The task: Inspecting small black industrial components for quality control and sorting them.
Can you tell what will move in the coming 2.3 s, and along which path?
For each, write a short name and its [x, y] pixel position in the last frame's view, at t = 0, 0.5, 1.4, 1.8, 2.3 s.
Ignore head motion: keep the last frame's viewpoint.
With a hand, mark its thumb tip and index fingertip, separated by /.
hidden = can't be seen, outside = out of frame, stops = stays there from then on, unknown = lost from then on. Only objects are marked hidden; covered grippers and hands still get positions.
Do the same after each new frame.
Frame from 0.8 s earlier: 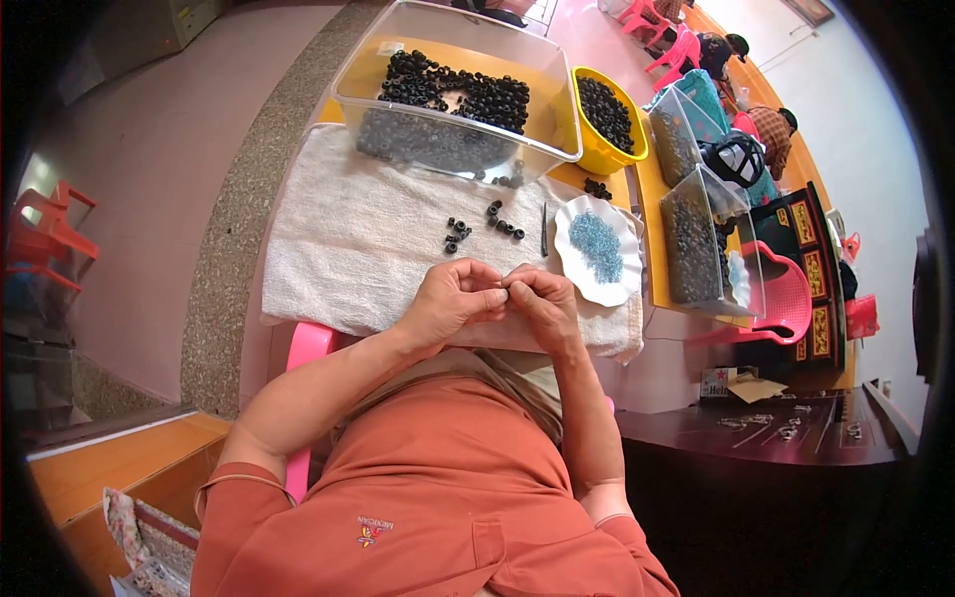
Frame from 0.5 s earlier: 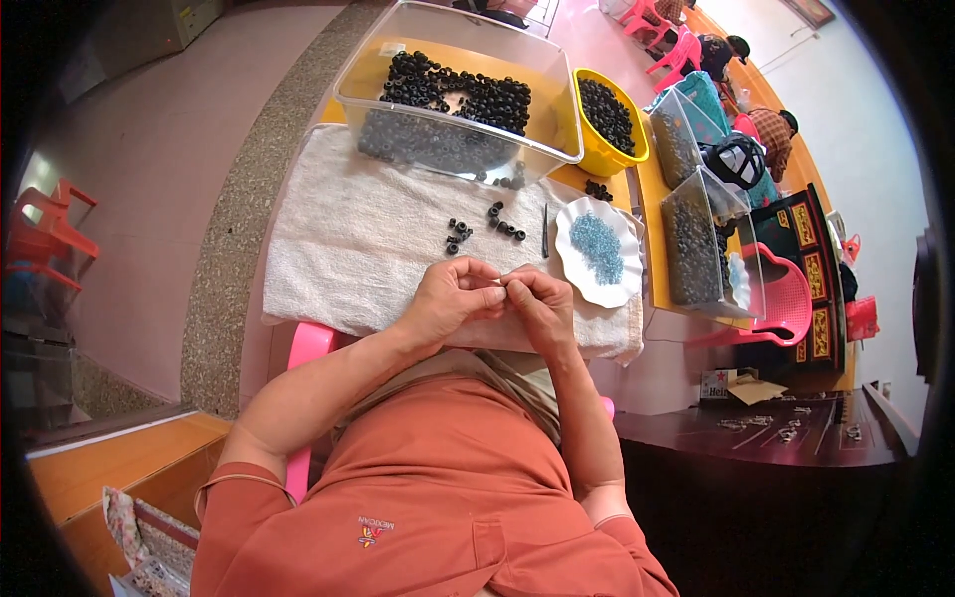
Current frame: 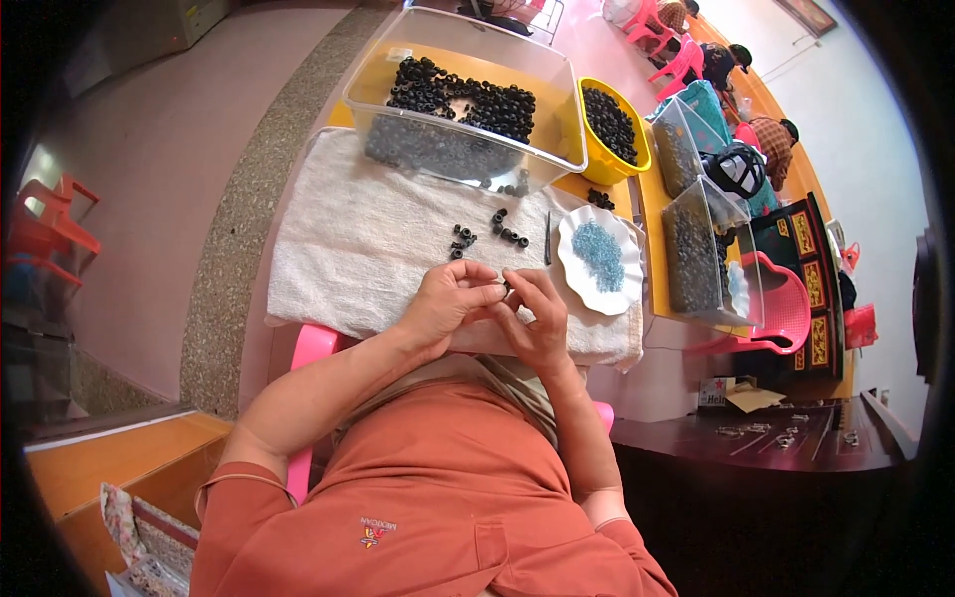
left hand: [497, 286]/[493, 276] [496, 288]/[491, 277] [500, 281]/[508, 289] stops

